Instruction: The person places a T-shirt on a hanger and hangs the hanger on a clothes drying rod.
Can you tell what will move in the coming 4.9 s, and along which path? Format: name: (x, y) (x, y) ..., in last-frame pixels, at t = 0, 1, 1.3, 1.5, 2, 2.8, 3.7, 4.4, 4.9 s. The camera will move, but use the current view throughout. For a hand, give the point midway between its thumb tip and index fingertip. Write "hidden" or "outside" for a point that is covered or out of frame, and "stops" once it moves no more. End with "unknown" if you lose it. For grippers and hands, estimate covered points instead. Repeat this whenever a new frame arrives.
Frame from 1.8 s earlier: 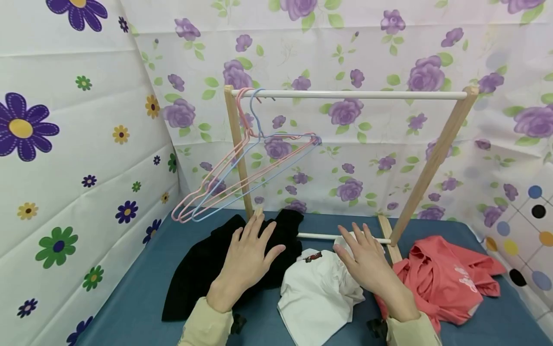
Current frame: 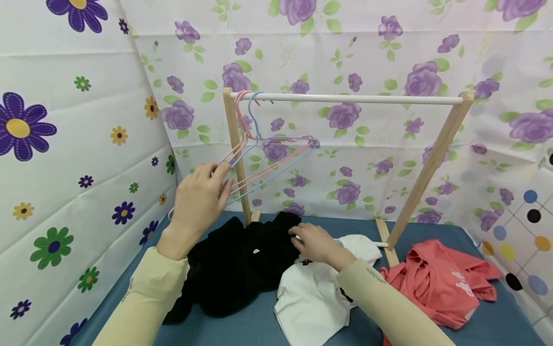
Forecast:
blue wire hanger: (257, 163) (264, 163) (266, 159) (267, 156) (263, 157) (258, 185) (268, 204) (278, 218) (283, 221)
black T-shirt: (235, 265) (235, 265) (239, 265) (239, 264) (240, 262) (241, 259) (253, 255) (267, 250) (271, 248)
left hand: (230, 174) (233, 183) (232, 180) (231, 176) (227, 184) (223, 215) (226, 224) (229, 231) (236, 232)
right hand: (287, 236) (284, 233) (285, 228) (284, 223) (277, 202) (303, 191) (341, 208) (362, 209) (362, 210)

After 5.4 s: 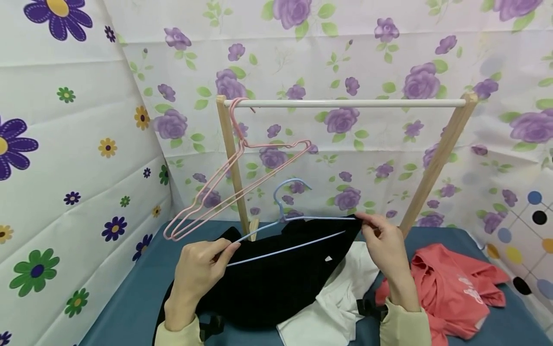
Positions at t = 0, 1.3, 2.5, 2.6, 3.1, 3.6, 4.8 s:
blue wire hanger: (287, 231) (277, 232) (288, 233) (290, 233) (294, 236) (305, 239) (329, 235)
black T-shirt: (268, 274) (267, 277) (265, 281) (265, 281) (263, 283) (268, 284) (241, 272)
left hand: (233, 249) (226, 243) (239, 242) (240, 243) (246, 245) (256, 249) (289, 273)
right hand: (355, 215) (350, 224) (330, 222) (328, 222) (321, 223) (314, 225) (326, 225)

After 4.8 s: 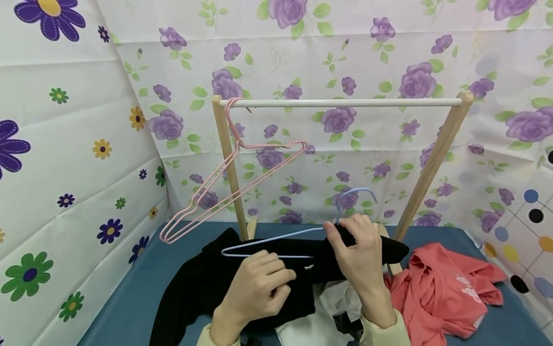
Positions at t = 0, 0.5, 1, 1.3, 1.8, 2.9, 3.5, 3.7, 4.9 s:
blue wire hanger: (327, 235) (341, 230) (353, 227) (355, 227) (355, 229) (342, 231) (314, 240) (309, 242) (286, 236)
black T-shirt: (238, 274) (255, 267) (263, 260) (277, 267) (270, 270) (267, 272) (276, 274) (276, 274) (268, 274)
left hand: (286, 274) (301, 292) (285, 292) (265, 274) (251, 256) (260, 242) (277, 250) (276, 250) (260, 241)
right hand: (324, 225) (340, 219) (355, 217) (359, 219) (357, 222) (338, 225) (309, 235) (302, 237) (313, 231)

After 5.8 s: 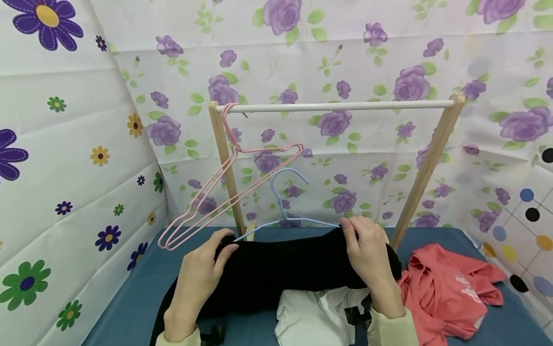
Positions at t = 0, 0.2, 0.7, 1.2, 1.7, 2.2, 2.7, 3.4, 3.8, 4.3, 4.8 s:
blue wire hanger: (285, 227) (276, 221) (281, 214) (278, 212) (274, 209) (275, 207) (274, 206) (267, 175) (258, 148) (272, 147) (282, 157)
black T-shirt: (270, 270) (269, 269) (274, 266) (275, 265) (276, 261) (277, 262) (276, 261) (273, 239) (266, 224) (274, 224) (281, 231)
left hand: (233, 238) (224, 237) (218, 239) (215, 242) (211, 240) (212, 240) (210, 240) (205, 220) (200, 200) (218, 195) (229, 202)
right hand: (337, 224) (344, 223) (356, 223) (365, 222) (393, 212) (409, 201) (400, 204) stops

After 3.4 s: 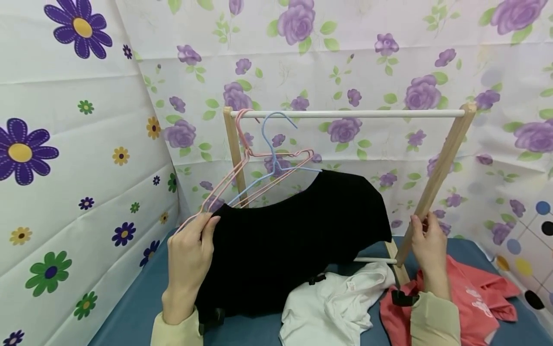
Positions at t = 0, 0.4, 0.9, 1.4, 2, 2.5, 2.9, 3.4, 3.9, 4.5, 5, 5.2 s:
blue wire hanger: (276, 178) (269, 152) (283, 151) (292, 161) (289, 165) stops
black T-shirt: (281, 240) (276, 225) (284, 226) (291, 233) (289, 235) stops
left hand: (216, 219) (212, 200) (229, 196) (239, 203) (240, 209) (229, 206) (211, 203) (211, 206) (207, 208) (207, 213) (205, 208) (201, 209)

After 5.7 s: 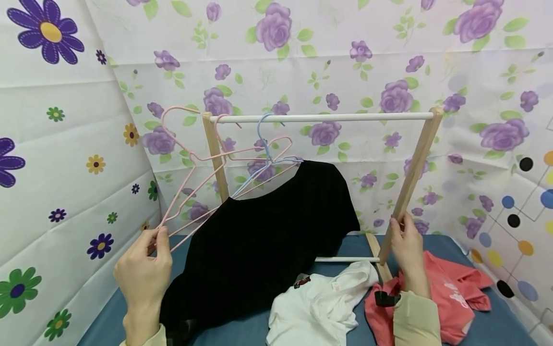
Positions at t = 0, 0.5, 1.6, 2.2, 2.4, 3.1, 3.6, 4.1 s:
pink wire hanger: (207, 183) (184, 188) (143, 201) (171, 203) (196, 209) (272, 229) (293, 234) (297, 233)
white T-shirt: (314, 306) (314, 306) (314, 306) (315, 303) (319, 300) (325, 295) stops
left hand: (165, 229) (142, 239) (93, 260) (118, 252) (137, 249) (205, 251) (223, 252) (227, 251)
right hand: (389, 213) (391, 218) (354, 266) (362, 253) (364, 245) (376, 233) (385, 235) (381, 232)

